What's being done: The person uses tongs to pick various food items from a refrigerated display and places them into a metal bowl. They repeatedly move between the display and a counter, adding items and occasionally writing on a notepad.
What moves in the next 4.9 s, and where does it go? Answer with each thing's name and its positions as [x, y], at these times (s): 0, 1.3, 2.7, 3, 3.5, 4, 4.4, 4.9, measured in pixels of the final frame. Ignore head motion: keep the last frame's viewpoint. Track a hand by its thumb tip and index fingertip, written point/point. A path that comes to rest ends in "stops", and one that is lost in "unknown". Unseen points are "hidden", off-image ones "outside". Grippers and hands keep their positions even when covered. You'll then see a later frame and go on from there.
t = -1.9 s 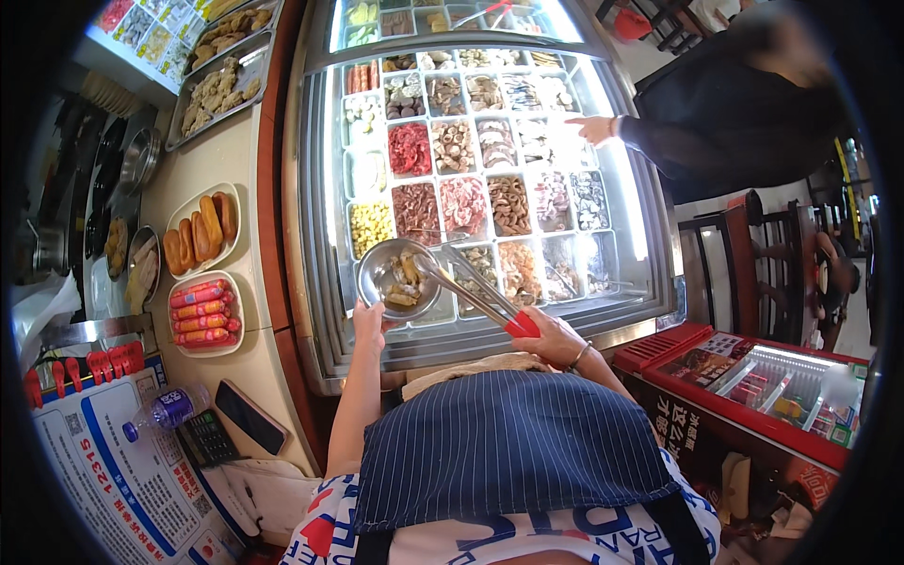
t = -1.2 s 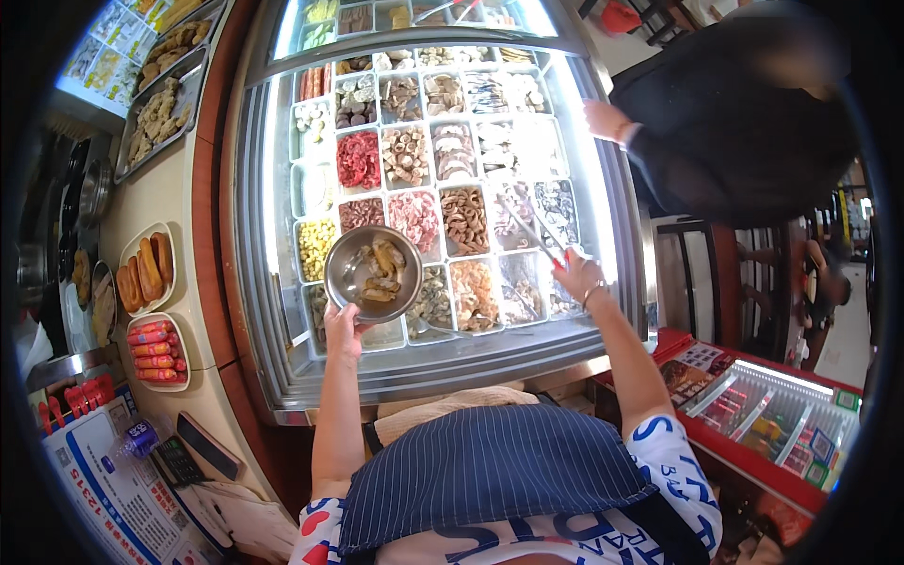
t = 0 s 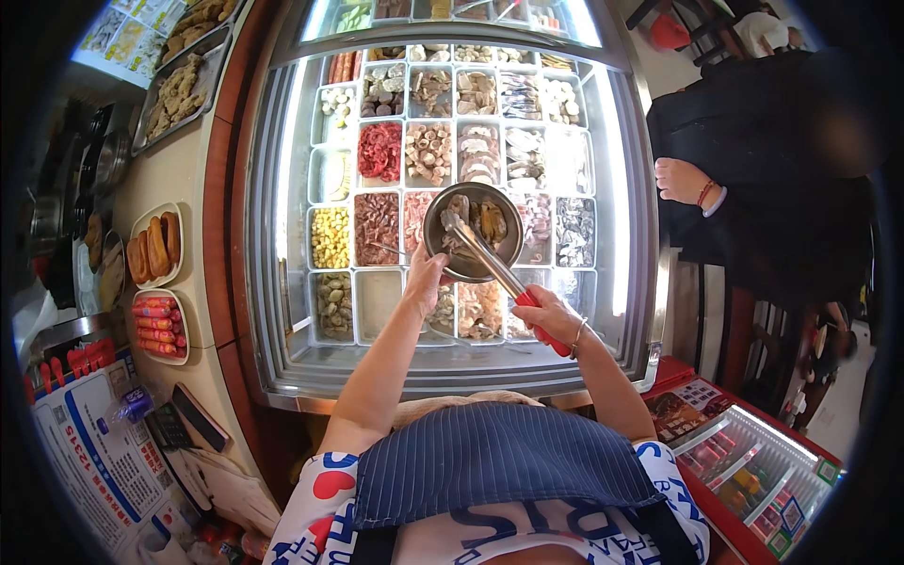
round metal bowl: [473, 232] [345, 320] [375, 305] [384, 297] [393, 293] [385, 314] [394, 295] [414, 265]
red-handled metal tongs: [501, 275] [521, 340] [506, 337] [498, 338] [497, 339] [495, 342] [514, 319] [521, 293]
pinkish squid pieces: [455, 216] [331, 317] [360, 302] [366, 292] [377, 288] [372, 309] hidden hidden
yellow-brown shellfish pieces: [490, 222] [353, 308] [385, 292] [394, 283] [403, 279] [397, 301] [407, 284] hidden
left hand: [447, 257]/[445, 236] [340, 351]/[339, 338] [364, 337]/[361, 328] [362, 319]/[368, 308] [376, 320]/[376, 307] [369, 339]/[368, 326] [365, 309]/[370, 302] [370, 278]/[379, 275]
right hand: [514, 311]/[521, 302] [525, 375]/[540, 369] [510, 375]/[528, 365] [507, 378]/[524, 364] [507, 376]/[523, 367] [506, 376]/[519, 365] [515, 349]/[525, 343] [525, 326]/[537, 316]

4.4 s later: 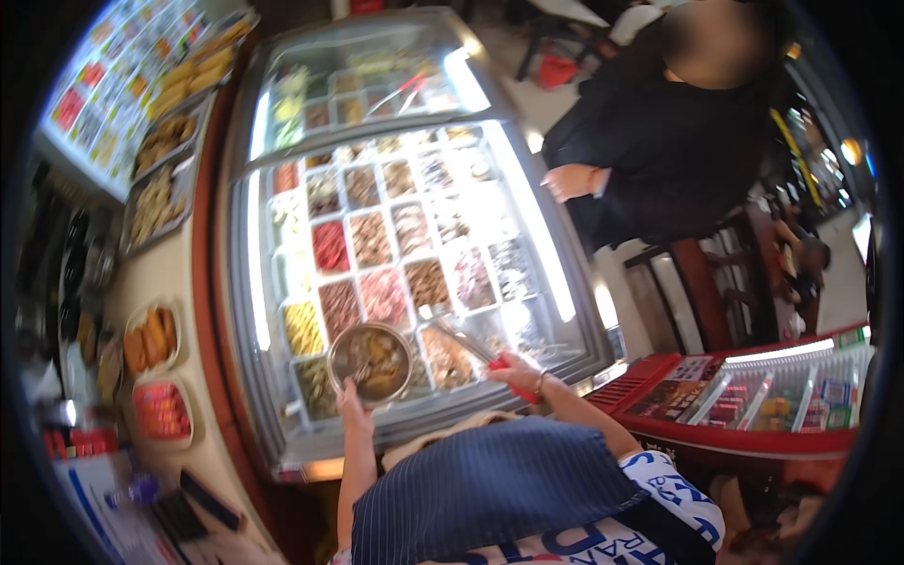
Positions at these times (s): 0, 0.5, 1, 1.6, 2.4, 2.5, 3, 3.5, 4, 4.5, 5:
round metal bowl: [370, 363] [381, 334] [371, 335] [378, 321] [397, 303] [401, 310] [412, 338] [361, 357] [370, 381] stops
red-handled metal tongs: [477, 350] [476, 327] [495, 264] [469, 223] [440, 287] [442, 287] [430, 304] [478, 352] [488, 373] [499, 360] [496, 358]
white cuttlefish: hidden hidden hidden hidden [381, 280] [380, 295] [382, 338] [339, 361] [350, 384] stops
pinkish squid pieces: hidden hidden hidden hidden [384, 309] [388, 314] [407, 344] [355, 359] hidden hidden hidden
left hand: [347, 379]/[351, 374] [346, 352]/[353, 350] [345, 351]/[351, 351] [353, 335]/[356, 336] [380, 320]/[376, 311] [381, 330]/[376, 314] [392, 360]/[391, 344] [356, 386]/[351, 372] [367, 410]/[362, 400] [363, 408]/[358, 391] [360, 407]/[362, 394]
right hand: [486, 375]/[495, 370] [489, 353]/[497, 343] [509, 288]/[522, 276] [489, 241]/[487, 225] [485, 302]/[476, 279] [487, 285]/[471, 271] [461, 280]/[445, 274] [505, 394]/[514, 365] [497, 394]/[505, 393] [500, 372]/[508, 386] [500, 374]/[510, 387]

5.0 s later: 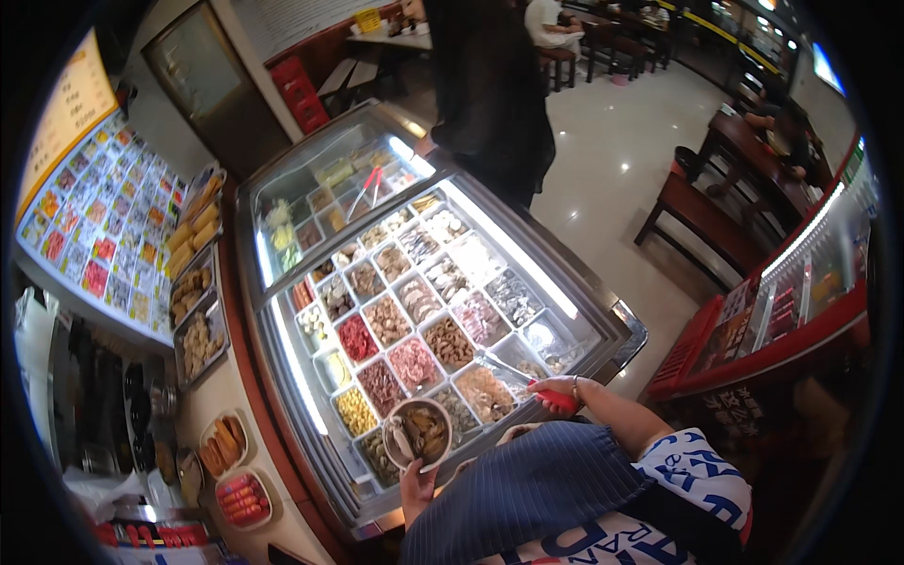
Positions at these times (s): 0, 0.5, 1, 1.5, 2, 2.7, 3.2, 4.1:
round metal bowl: [417, 434] [424, 435] [418, 359] [413, 270] [417, 270] [409, 244] [406, 243] [404, 254]
red-handled metal tongs: [520, 377] [521, 378] [488, 293] [447, 210] [440, 203] [458, 203] [447, 244] [445, 209]
white cuttlefish: [401, 441] [407, 441] [399, 363] [399, 274] [405, 273] [398, 247] [395, 246] [393, 257]
yellow-brown shellfish pieces: hidden hidden [424, 343] [413, 258] [418, 257] [410, 235] hidden hidden
left hand: [416, 459]/[417, 449] [424, 459]/[421, 447] [415, 383]/[408, 378] [413, 288]/[410, 283] [417, 286]/[414, 280] [410, 257]/[406, 254] [405, 250]/[407, 251] [404, 262]/[402, 262]
right hand: [527, 390]/[543, 398] [535, 394]/[544, 399] [500, 314]/[510, 311] [459, 223]/[462, 205] [453, 208]/[455, 200] [461, 215]/[467, 208] [468, 257]/[465, 239] [444, 219]/[457, 214]

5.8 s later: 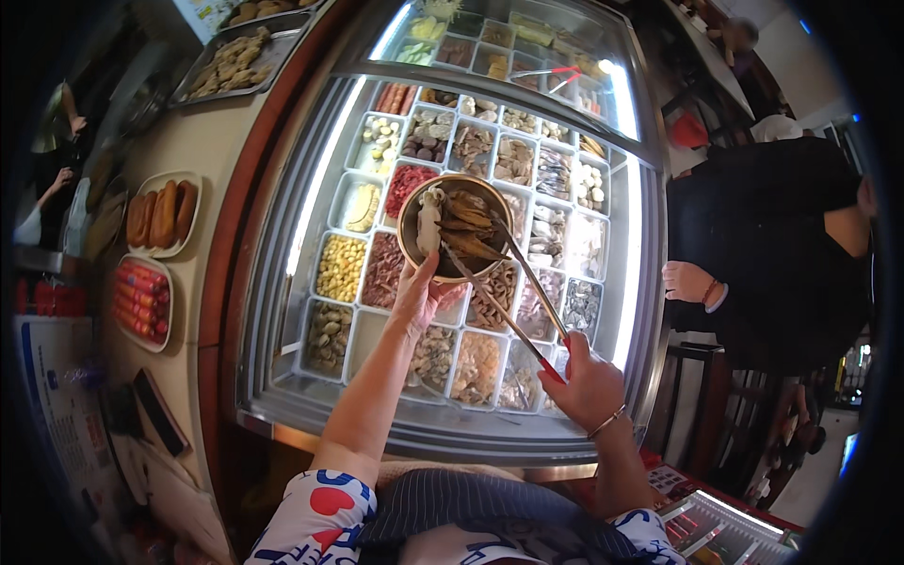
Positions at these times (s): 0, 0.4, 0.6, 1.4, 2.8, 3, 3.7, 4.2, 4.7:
round metal bowl: [453, 227] [413, 282] [411, 298] [402, 301] [360, 326] [368, 328] [370, 317] [350, 321] [336, 320]
red-handled metal tongs: [521, 307] [494, 335] [504, 361] [480, 363] [490, 400] [480, 397] [490, 406] stops
white cuttlefish: [429, 222] [378, 275] [380, 293] [372, 298] [337, 335] [343, 337] [327, 326] [304, 335] [291, 335]
long brown dried fish: [470, 213] [432, 277] [427, 282] [416, 290] hidden hidden [404, 304] [383, 305] [369, 298]
left hand: [435, 252]/[444, 242] [378, 307]/[388, 285] [376, 323]/[385, 301] [373, 325]/[382, 308] [322, 350]/[338, 329] [326, 355]/[344, 331] [311, 345]/[350, 327] [292, 352]/[333, 329] [277, 350]/[319, 331]
right hand: [542, 371]/[572, 338] [538, 399]/[557, 368] [527, 416]/[543, 403] [493, 427]/[515, 413] [482, 429]/[490, 427] [478, 427]/[486, 427] [495, 429]/[498, 431] stops

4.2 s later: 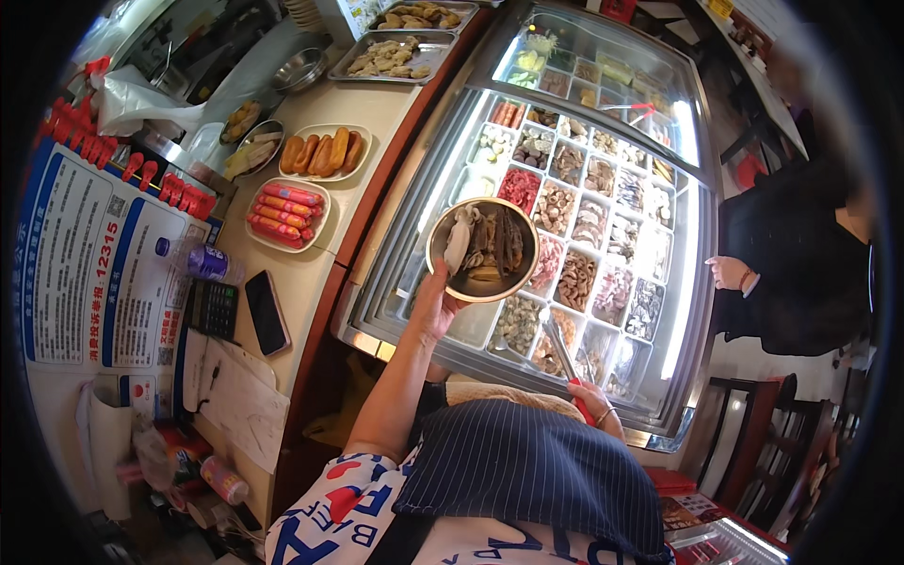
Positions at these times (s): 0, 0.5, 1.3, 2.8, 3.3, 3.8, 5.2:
round metal bowl: [483, 250] [473, 247] [322, 137] [313, 103] stops
red-handled metal tongs: [565, 362] [566, 353] [459, 181] [411, 125] [409, 252] [285, 413] [249, 373]
black pen with coiled cord: [215, 374] [215, 374] [215, 374] [215, 374] [215, 374] [215, 374] [229, 305]
white cuttlefish: [458, 242] [448, 239] [292, 129] [293, 89] hidden hidden hidden
long brown dried fish: [508, 243] [499, 237] [349, 126] hidden hidden hidden hidden
left hand: [438, 259]/[465, 258] [426, 256]/[455, 257] [278, 148]/[301, 149] [358, 128]/[366, 124] [428, 280]/[431, 283] [311, 421]/[312, 423] [271, 396]/[258, 398]
right hand: [569, 384]/[570, 390] [573, 374]/[572, 381] [471, 223]/[480, 221] [403, 170]/[411, 170] [435, 346]/[428, 325] [381, 356]/[387, 353] [235, 312]/[241, 312]

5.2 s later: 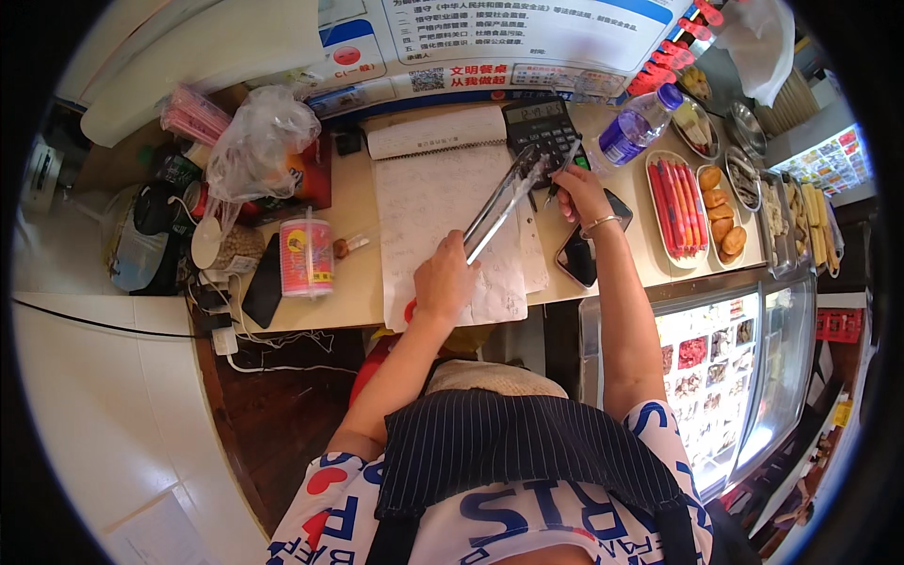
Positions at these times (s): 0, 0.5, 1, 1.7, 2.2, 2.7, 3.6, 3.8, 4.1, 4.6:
red-handled metal tongs: [487, 223] [372, 226] [370, 226] [403, 237] [402, 244] [400, 245] [392, 247] [389, 246] [385, 246] [398, 244]
black pen with coiled cord: [564, 168] [492, 243] [471, 209] [528, 221] [503, 239] [504, 248] [510, 238] [515, 237] [509, 238] [480, 283]
left hand: [478, 266]/[461, 248] [386, 278]/[369, 274] [390, 279]/[374, 275] [429, 287]/[418, 279] [426, 291]/[416, 285] [427, 292]/[416, 286] [423, 291]/[413, 285] [421, 292]/[412, 285] [417, 290]/[410, 284] [452, 304]/[444, 291]
right hand: [553, 176]/[558, 184] [502, 258]/[495, 209] [488, 232]/[488, 204] [483, 227]/[491, 228] [476, 233]/[485, 230] [477, 239]/[486, 240] [485, 230]/[495, 233] [486, 229]/[496, 231] [483, 231]/[492, 229] [497, 299]/[518, 282]

